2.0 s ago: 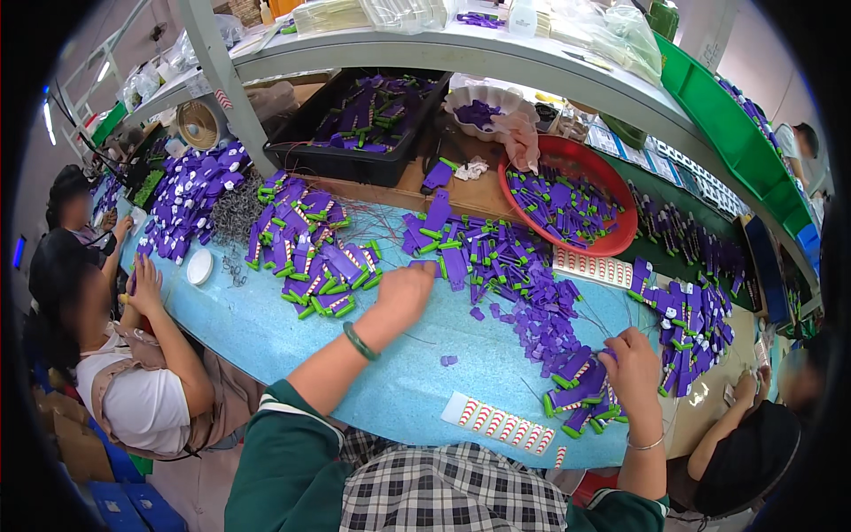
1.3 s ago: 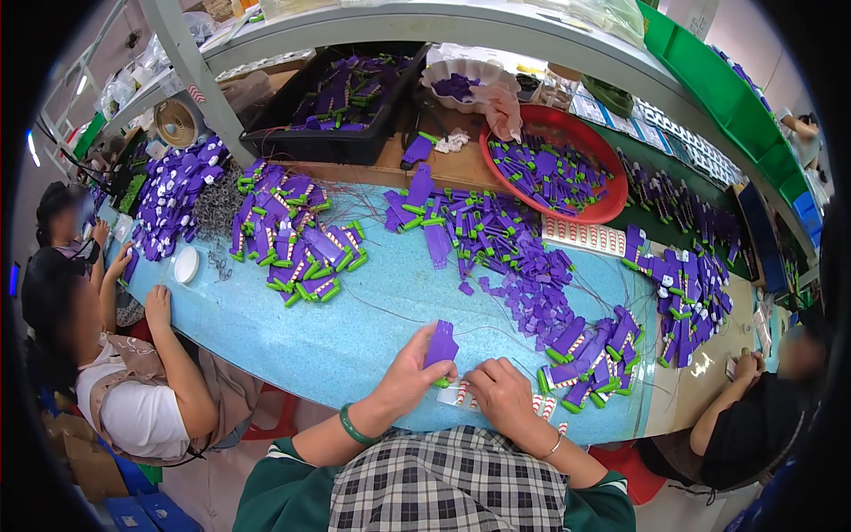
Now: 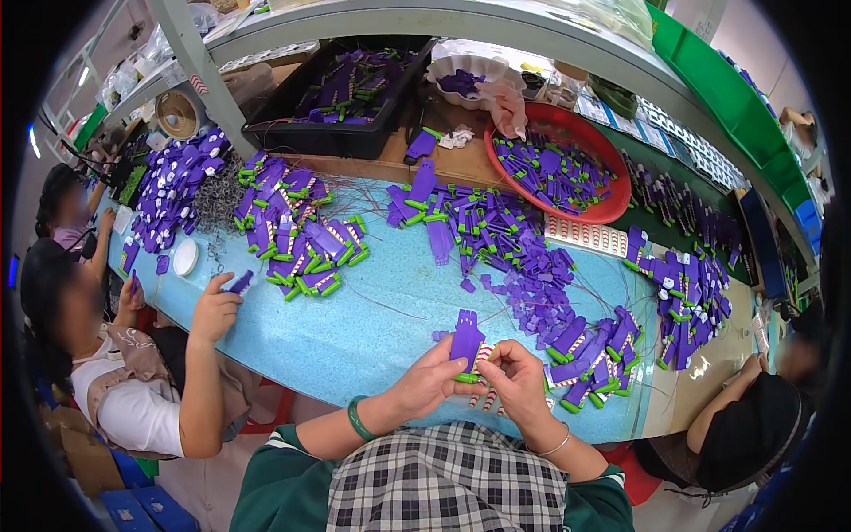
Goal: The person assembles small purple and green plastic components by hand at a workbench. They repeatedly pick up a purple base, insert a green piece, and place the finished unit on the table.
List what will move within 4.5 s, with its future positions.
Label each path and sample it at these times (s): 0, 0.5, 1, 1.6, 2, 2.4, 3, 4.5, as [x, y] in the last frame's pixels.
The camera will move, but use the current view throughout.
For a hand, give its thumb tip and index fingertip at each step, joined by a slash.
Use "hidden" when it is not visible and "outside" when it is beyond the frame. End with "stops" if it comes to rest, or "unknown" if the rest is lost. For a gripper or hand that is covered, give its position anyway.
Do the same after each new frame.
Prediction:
purple plastic base with green end: [465, 346] [468, 348] [471, 362] [487, 377] [474, 375] [480, 396] [482, 359] [493, 355]
red and white teeth sticker: [483, 358] [484, 361] [490, 365] [495, 391] [494, 395] [494, 399] [495, 364] [502, 355]
left hand: [466, 360]/[479, 336] [475, 372]/[484, 342] [479, 376]/[490, 364] [485, 374]/[478, 380] [463, 385]/[461, 385] [463, 390]/[468, 394] [478, 366]/[475, 359] [461, 341]/[459, 330]
right hand: [478, 366]/[485, 362] [478, 367]/[487, 366] [482, 369]/[496, 363] [502, 353]/[473, 344] [487, 357]/[487, 360] [475, 373]/[469, 395] [493, 385]/[493, 356] [498, 369]/[497, 342]

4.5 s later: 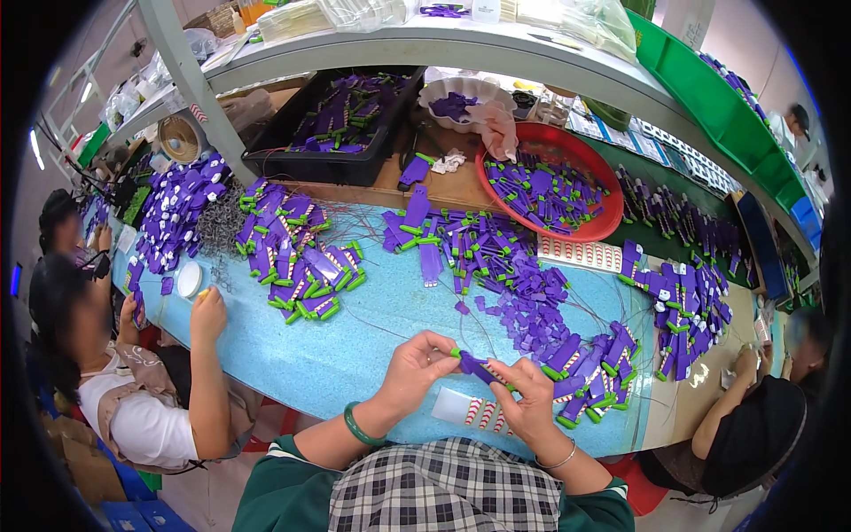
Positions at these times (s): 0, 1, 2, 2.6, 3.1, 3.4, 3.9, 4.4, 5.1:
purple plastic base with green end: [487, 374] [460, 411] [317, 329] [449, 371] [468, 396] [468, 384] [454, 347] [618, 340] hidden
purple plastic base with green end: [431, 261] [431, 261] [431, 261] [431, 261] [431, 261] [431, 261] [431, 261] [429, 261] [446, 385]
red and white teeth sticker: [496, 374] hidden [330, 330] hidden hidden hidden hidden hidden hidden
small purple plastic cap: [435, 356] [435, 356] hidden [475, 374] [474, 392] [473, 378] [454, 336] hidden hidden
left hand: [456, 361]/[453, 351] [459, 402]/[461, 389] [322, 326]/[330, 322] [453, 378]/[455, 374] [476, 402]/[470, 396] [476, 389]/[476, 399] [462, 347]/[467, 349] [424, 267]/[433, 256] [453, 391]/[456, 381]
right hand: [493, 388]/[490, 362] [467, 414]/[458, 393] [447, 364]/[440, 358] [481, 374]/[480, 370] [474, 390]/[482, 388] [477, 381]/[480, 368] [535, 353]/[542, 333] [612, 346]/[619, 332] [473, 404]/[473, 400]

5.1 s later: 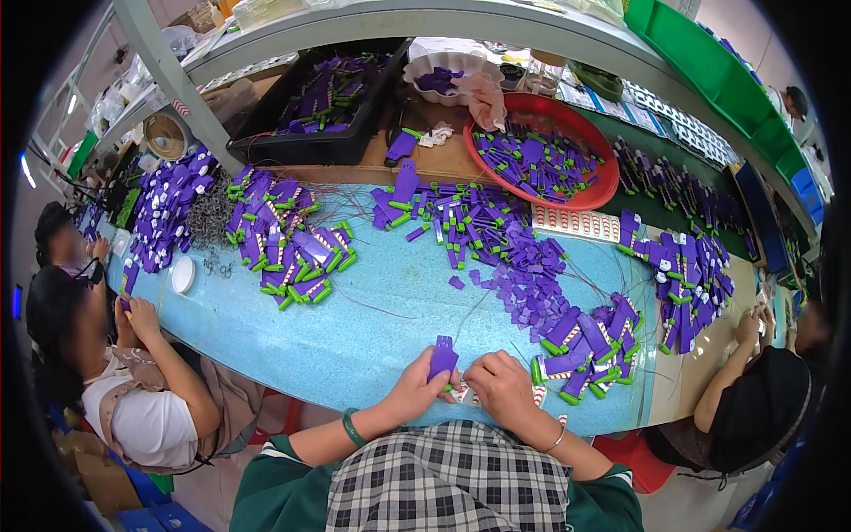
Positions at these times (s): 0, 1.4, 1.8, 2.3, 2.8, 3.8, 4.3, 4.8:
purple plastic base with green end: [443, 363] [450, 346] [451, 350] [457, 363] [470, 380] [470, 385] [515, 333] [485, 341]
red and white teeth sticker: [464, 391] [469, 356] [469, 357] [470, 367] [480, 392] [482, 380] [529, 335] [496, 338]
left hand: [451, 370]/[453, 359] [452, 364]/[466, 335] [462, 373]/[471, 343] [454, 363]/[475, 369] [473, 384]/[470, 380] [451, 387]/[459, 386] [431, 245]/[428, 230] [448, 332]/[453, 323]
right hand: [473, 383]/[472, 378] [465, 366]/[475, 364] [466, 368]/[475, 368] [457, 374]/[467, 355] [492, 353]/[466, 342] [483, 398]/[480, 416] [517, 350]/[516, 333] [494, 357]/[493, 332]

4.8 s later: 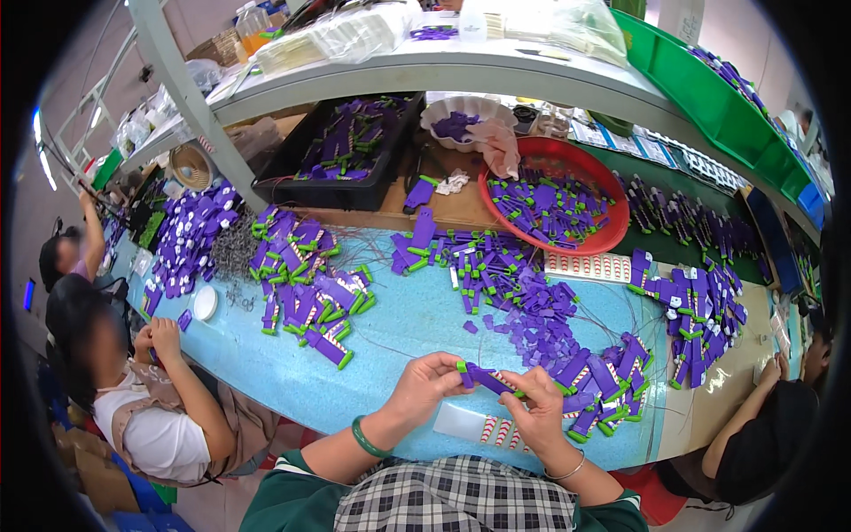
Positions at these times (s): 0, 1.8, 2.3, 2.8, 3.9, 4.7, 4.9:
purple plastic base with green end: [495, 383] [419, 379] [464, 408] [463, 403] [635, 355] hidden hidden
purple plastic base with green end: [423, 230] [423, 230] [423, 230] [423, 230] [432, 225] [459, 402] [459, 398]
small purple plastic cap: hidden [468, 363] [473, 398] [467, 392] hidden hidden hidden
left hand: [460, 374]/[465, 366] [426, 379]/[434, 375] [473, 415]/[468, 409] [469, 401]/[476, 408] [436, 245]/[420, 224] [462, 407]/[465, 398] [466, 409]/[469, 405]
right hand: [503, 398]/[503, 374] [474, 362]/[472, 356] [476, 400]/[482, 396] [481, 395]/[485, 377] [633, 359]/[638, 351] [485, 427]/[484, 422] [491, 421]/[494, 415]

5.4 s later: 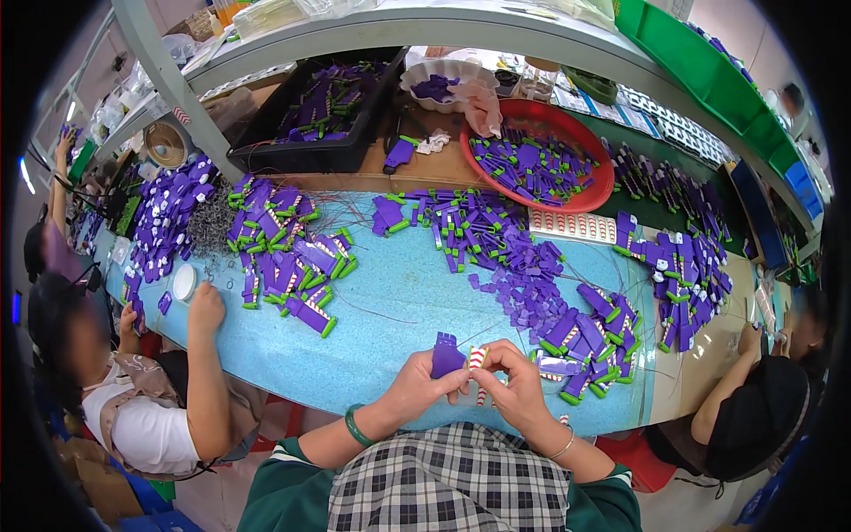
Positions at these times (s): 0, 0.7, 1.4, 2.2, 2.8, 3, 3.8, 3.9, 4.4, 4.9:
purple plastic base with green end: [447, 359] [460, 349] [466, 365] [464, 377] [473, 397] [475, 388] [481, 361] [493, 363] [503, 352] [475, 353]
red and white teeth sticker: [476, 359] [477, 362] [483, 370] [478, 375] [486, 400] [485, 386] [492, 368] [504, 370] [515, 355] [486, 349]
narrow purple piece with green tip: hidden hidden hidden hidden hidden hidden hidden hidden [444, 243] [457, 367]
left hand: [463, 371]/[468, 371] [462, 369]/[474, 341] [474, 379]/[486, 368] [459, 376]/[461, 370] [454, 397]/[460, 397] [459, 389]/[462, 387] [481, 370]/[477, 365] [490, 374]/[486, 369] [441, 270]/[452, 262] [457, 376]/[463, 361]
right hand: [474, 373]/[480, 362] [473, 371]/[480, 370] [477, 372]/[490, 366] [485, 366]/[476, 355] [465, 371]/[457, 390] [485, 403]/[487, 424] [484, 388]/[482, 377] [477, 384]/[479, 376] [503, 369]/[501, 344] [477, 375]/[469, 364]

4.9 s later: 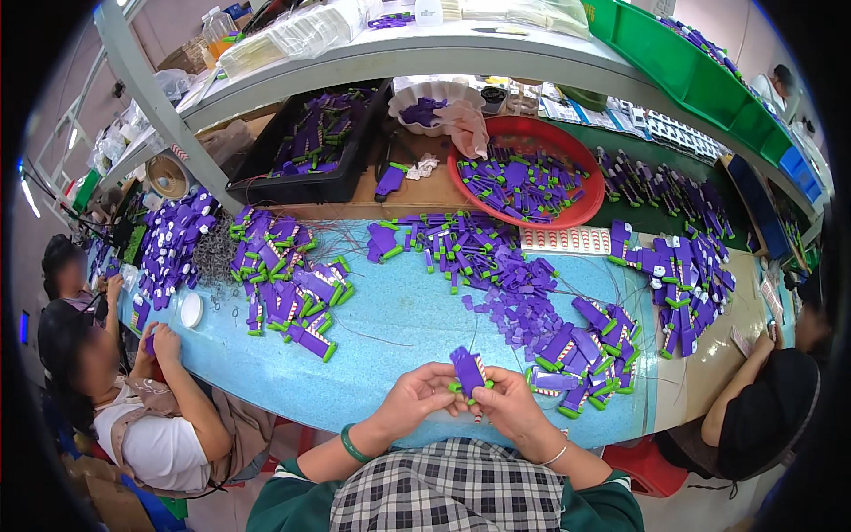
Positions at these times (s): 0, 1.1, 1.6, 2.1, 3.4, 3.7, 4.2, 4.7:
purple plastic base with green end: [468, 374] [483, 414] [448, 401] [375, 350] [467, 393] [467, 393] [486, 402] hidden
red and white teeth sticker: [481, 368] hidden [463, 403] hidden hidden hidden hidden hidden
small purple plastic cap: hidden hidden hidden [512, 336] [476, 383] [476, 384] [496, 387] hidden
narrow purple piece with green tip: [453, 387] [464, 407] hidden hidden hidden hidden hidden hidden
left hand: [453, 395]/[459, 381] [455, 410]/[460, 402] [463, 413]/[464, 401] [390, 352]/[390, 341] [474, 401]/[471, 390] [476, 397]/[470, 391] [493, 397]/[490, 397] [387, 238]/[366, 223]
right hand: [473, 395]/[465, 383] [498, 419]/[477, 405] [477, 413]/[468, 389] [523, 341]/[522, 333] [480, 389]/[485, 386] [480, 387]/[488, 382] [500, 376]/[504, 375] [511, 403]/[512, 385]

